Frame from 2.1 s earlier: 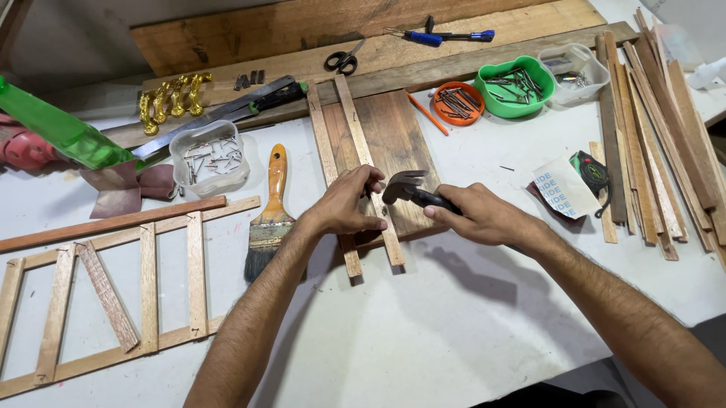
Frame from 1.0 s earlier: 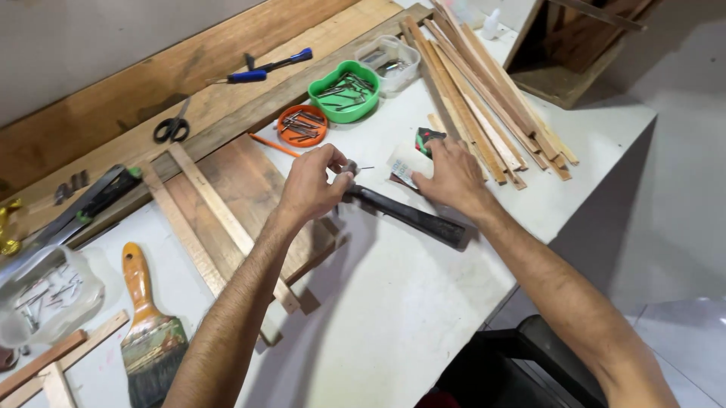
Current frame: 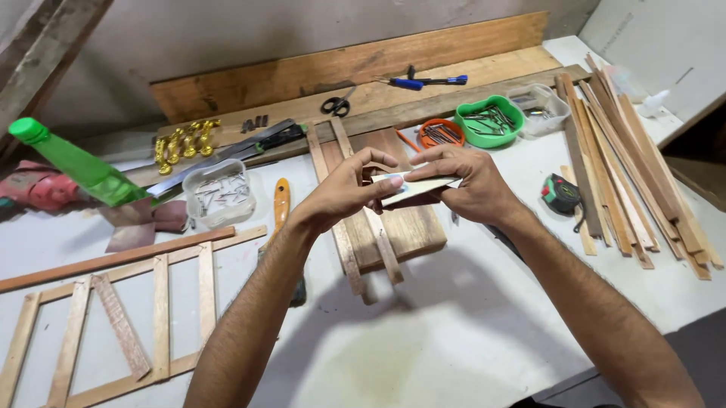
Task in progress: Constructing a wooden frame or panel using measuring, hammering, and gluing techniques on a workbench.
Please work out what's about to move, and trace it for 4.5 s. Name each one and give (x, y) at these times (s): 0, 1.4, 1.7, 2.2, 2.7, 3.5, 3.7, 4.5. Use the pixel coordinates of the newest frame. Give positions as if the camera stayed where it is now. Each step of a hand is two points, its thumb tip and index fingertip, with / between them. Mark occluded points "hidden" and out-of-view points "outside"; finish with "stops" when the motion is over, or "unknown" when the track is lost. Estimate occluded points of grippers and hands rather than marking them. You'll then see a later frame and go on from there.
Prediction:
folded sandpaper with printed white back: (414, 188) (118, 310) (135, 307) (283, 233) (378, 210) (351, 185) (346, 175) (367, 229)
left hand: (398, 186)/(395, 167) (84, 244)/(99, 276) (121, 247)/(133, 288) (267, 185)/(267, 213) (371, 224)/(375, 206) (342, 195)/(347, 181) (342, 188)/(345, 174) (362, 247)/(363, 229)
right hand: (425, 191)/(409, 173) (124, 316)/(161, 318) (154, 334)/(184, 334) (299, 254)/(309, 256) (404, 211)/(381, 199) (376, 198)/(355, 181) (372, 187)/(354, 170) (390, 247)/(375, 223)

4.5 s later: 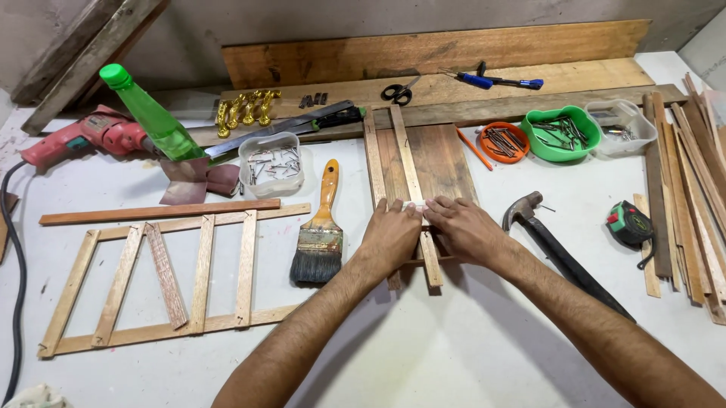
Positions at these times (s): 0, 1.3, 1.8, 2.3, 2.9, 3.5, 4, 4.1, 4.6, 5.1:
folded sandpaper with printed white back: (419, 212) (414, 196) (411, 191) (400, 156) (415, 199) (409, 180) (399, 159) (401, 166) (416, 212) (404, 180)
left hand: (409, 229)/(412, 212) (396, 208)/(400, 215) (393, 204)/(397, 210) (389, 167)/(392, 167) (405, 208)/(402, 215) (391, 195)/(399, 193) (386, 172)/(389, 172) (386, 179)/(393, 179) (389, 230)/(391, 233) (393, 190)/(396, 187)
right hand: (438, 235)/(427, 208) (436, 216)/(421, 194) (441, 211)/(418, 189) (424, 174)/(406, 153) (445, 210)/(424, 196) (442, 196)/(417, 177) (425, 174)/(409, 155) (426, 180)/(412, 163) (437, 233)/(430, 218) (440, 197)/(415, 180)

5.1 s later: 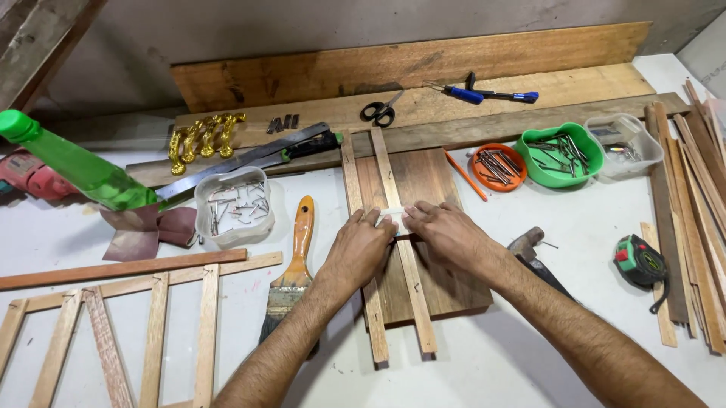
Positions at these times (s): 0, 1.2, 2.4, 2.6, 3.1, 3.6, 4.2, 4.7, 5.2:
folded sandpaper with printed white back: (396, 220) (603, 261) (647, 314) stops
paintbrush with orange handle: (294, 275) (294, 275) (294, 275) (294, 275) (294, 275) (294, 275) (294, 275) (294, 275) (303, 290)
thin wooden strip with nails: (362, 244) (362, 244) (362, 244) (362, 244) (374, 270) (375, 279) (376, 276) (378, 272) (380, 278)
thin wooden strip with nails: (403, 240) (403, 240) (403, 240) (403, 240) (403, 240) (403, 240) (415, 268) stops
left hand: (383, 232)/(386, 226) (579, 234)/(569, 231) (438, 230)/(427, 215) (375, 229)/(352, 216) (384, 262)/(366, 280) (385, 275)/(357, 244) (383, 303)/(370, 244) (382, 299)/(368, 239) (323, 302)/(278, 286)
right hand: (438, 236)/(408, 217) (627, 263)/(616, 264) (480, 229)/(491, 223) (448, 225)/(475, 206) (449, 251)/(478, 240) (445, 267)/(458, 227) (404, 262)/(404, 220) (417, 277)/(415, 253) (358, 284)/(360, 266)

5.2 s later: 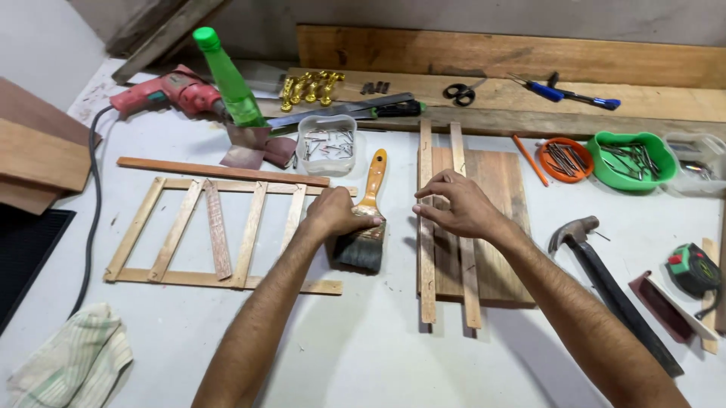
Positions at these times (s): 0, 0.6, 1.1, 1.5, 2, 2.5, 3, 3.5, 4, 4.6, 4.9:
paintbrush with orange handle: (365, 213) (433, 159) (507, 168) (528, 123) (537, 147) (530, 152) (552, 115) (509, 174) (527, 118) (564, 82) (542, 60)
left hand: (380, 225)/(344, 207) (440, 175)/(407, 159) (486, 205)/(482, 178) (504, 155)/(498, 131) (507, 172)/(498, 154) (503, 180)/(498, 162) (520, 134)/(515, 114) (480, 209)/(483, 185) (503, 140)/(505, 121) (518, 101)/(514, 75) (512, 130)/(489, 52)
right hand: (416, 210)/(419, 200) (446, 195)/(432, 179) (504, 201)/(507, 164) (518, 154)/(525, 130) (529, 171)/(522, 148) (520, 176)/(524, 161) (540, 137)/(551, 118) (500, 204)/(510, 193) (526, 140)/(531, 114) (542, 108)/(549, 88) (521, 85)/(522, 74)

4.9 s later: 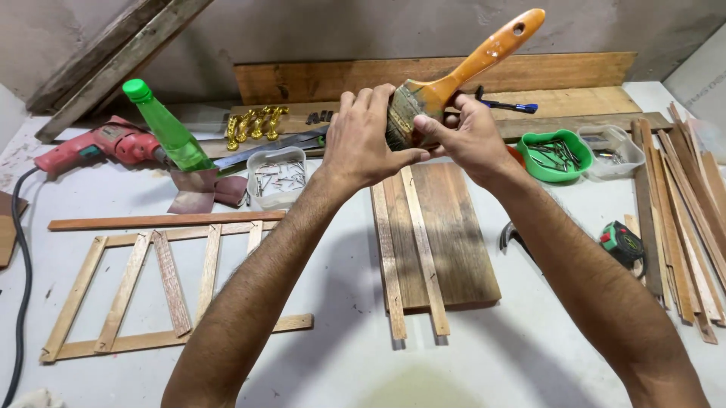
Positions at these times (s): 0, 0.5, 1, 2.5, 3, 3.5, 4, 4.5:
paintbrush with orange handle: (437, 93) (338, 176) (329, 215) (336, 200) stops
thin wooden strip with nails: (386, 236) (386, 236) (386, 236) (374, 238) (368, 237) (388, 161) stops
thin wooden strip with nails: (421, 232) (421, 232) (421, 232) (408, 223) (443, 174) stops
left hand: (425, 157)/(391, 88) (355, 207)/(318, 162) (349, 228)/(321, 199) (378, 191)/(360, 162) (374, 193)/(358, 166) (370, 178)/(354, 157) (508, 208)/(502, 177) (628, 254)/(632, 226)
right hand: (424, 116)/(425, 104) (346, 182)/(346, 181) (363, 199)/(366, 188) (399, 180)/(401, 178) (419, 198)/(418, 183) (436, 197)/(436, 179) (536, 205)/(541, 178) (716, 265)/outside

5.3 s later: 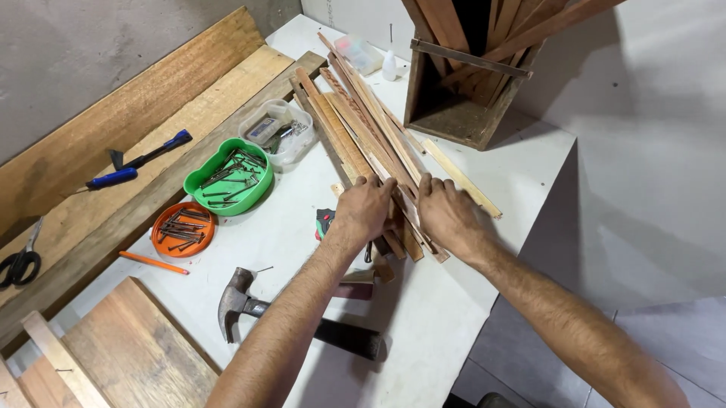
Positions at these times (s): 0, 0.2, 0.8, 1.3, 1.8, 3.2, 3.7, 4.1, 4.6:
plain thin wooden strip: hidden hidden hidden hidden hidden (297, 136) outside (53, 372) (200, 357)
pile of thin wooden strips: (372, 147) (371, 151) (373, 151) (379, 153) (375, 153) (386, 169) stops
left hand: (392, 229)/(388, 189) (384, 224)/(392, 171) (394, 231)/(387, 189) (395, 233)/(386, 195) (395, 231)/(376, 178) (294, 166)/(267, 126) outside outside (137, 345)/(125, 321)
right hand: (433, 203)/(429, 176) (429, 201)/(424, 175) (427, 214)/(414, 170) (423, 194)/(423, 183) (406, 189)/(424, 169) (392, 180)/(388, 174) (210, 299)/(210, 279) (137, 384)/(136, 380) (184, 353)/(196, 350)

